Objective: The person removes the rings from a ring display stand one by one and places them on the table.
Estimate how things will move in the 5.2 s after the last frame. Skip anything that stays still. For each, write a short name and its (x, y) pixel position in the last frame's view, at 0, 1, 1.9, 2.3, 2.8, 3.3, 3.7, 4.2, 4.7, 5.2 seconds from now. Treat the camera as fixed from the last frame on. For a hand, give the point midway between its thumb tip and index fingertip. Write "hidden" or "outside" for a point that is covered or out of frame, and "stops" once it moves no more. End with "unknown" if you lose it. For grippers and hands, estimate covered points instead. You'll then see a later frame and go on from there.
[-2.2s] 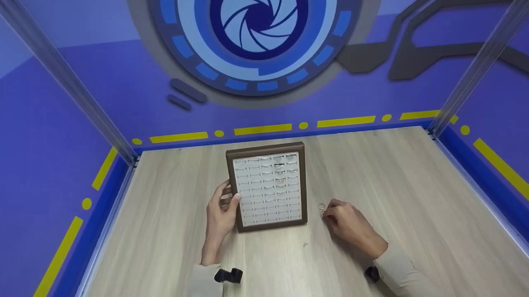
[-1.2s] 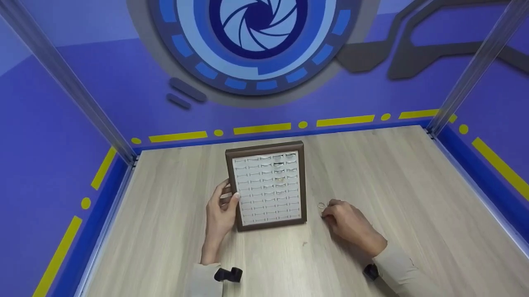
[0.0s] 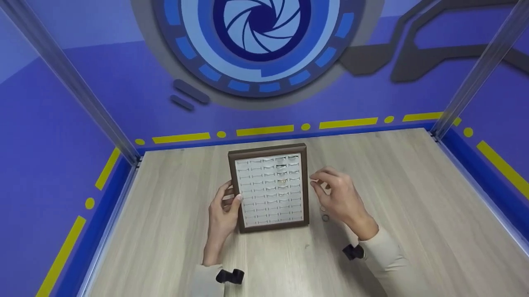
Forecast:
shiny silver ring: (293, 159) (293, 159) (293, 158) (293, 158) (296, 163) (308, 178) (322, 190) (330, 204) (334, 216) (335, 216)
right hand: (314, 184) (298, 166) (296, 162) (296, 162) (300, 168) (313, 186) (327, 198) (334, 212) (337, 219) (338, 222)

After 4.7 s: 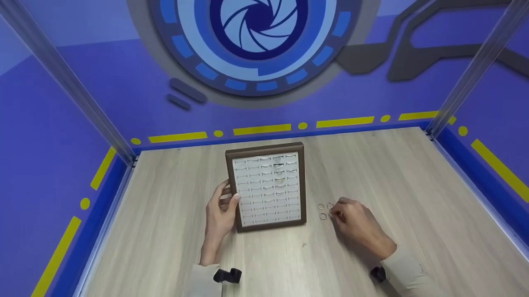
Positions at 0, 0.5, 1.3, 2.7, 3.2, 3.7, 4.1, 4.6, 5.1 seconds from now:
right hand: (335, 217) (335, 220) (333, 214) (292, 186) (286, 182) (284, 183) (283, 183) (283, 184) (286, 188)

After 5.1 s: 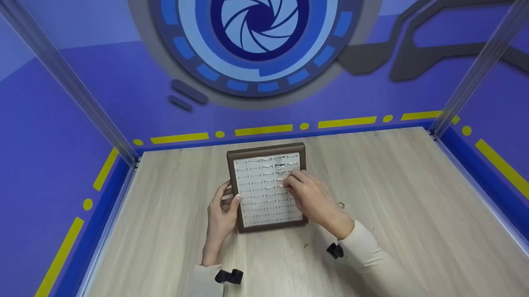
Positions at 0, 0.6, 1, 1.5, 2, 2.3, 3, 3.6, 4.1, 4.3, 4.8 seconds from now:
gold ring: (283, 185) (295, 193) (305, 196) (317, 202) (325, 205) (330, 207) (341, 213) stops
right hand: (288, 189) (301, 199) (312, 203) (324, 208) (332, 212) (336, 214) (345, 217) (348, 219) (349, 219) (348, 218) (344, 210)

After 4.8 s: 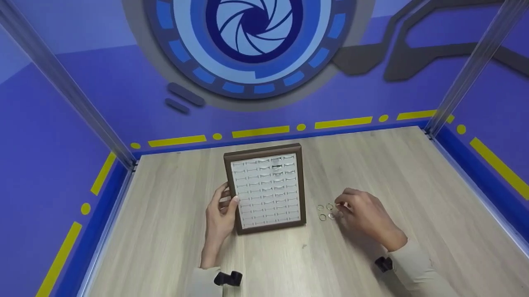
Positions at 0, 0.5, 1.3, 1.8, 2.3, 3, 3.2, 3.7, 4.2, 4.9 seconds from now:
slim silver ring: (278, 174) (278, 174) (278, 174) (278, 174) (277, 173) (277, 173) (278, 174) (278, 176) (282, 182) (296, 194)
right hand: (341, 210) (319, 196) (290, 184) (282, 181) (281, 177) (282, 178) (282, 179) (283, 181) (285, 187) (300, 198)

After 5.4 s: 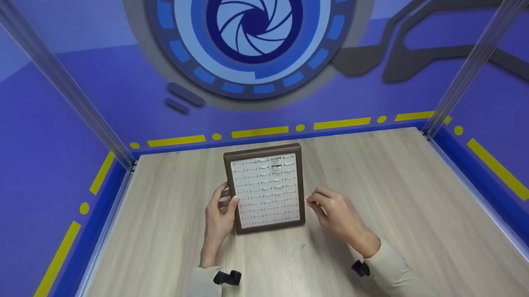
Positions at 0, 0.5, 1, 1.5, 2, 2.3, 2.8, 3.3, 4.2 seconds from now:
slim silver ring: (308, 202) (317, 210) (321, 219) (323, 225) stops
right hand: (312, 206) (321, 214) (327, 223) (327, 229) (326, 230) (326, 231) (324, 225) (318, 207) (288, 178)

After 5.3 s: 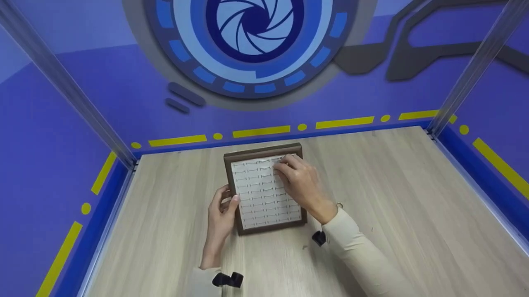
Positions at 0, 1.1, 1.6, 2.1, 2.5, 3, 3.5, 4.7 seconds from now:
dark metal ring: (276, 166) (277, 167) (282, 170) (293, 183) (301, 198) (315, 205) (324, 213) (333, 226)
right hand: (277, 172) (282, 172) (286, 177) (296, 191) (305, 204) (319, 213) (327, 220) (336, 231)

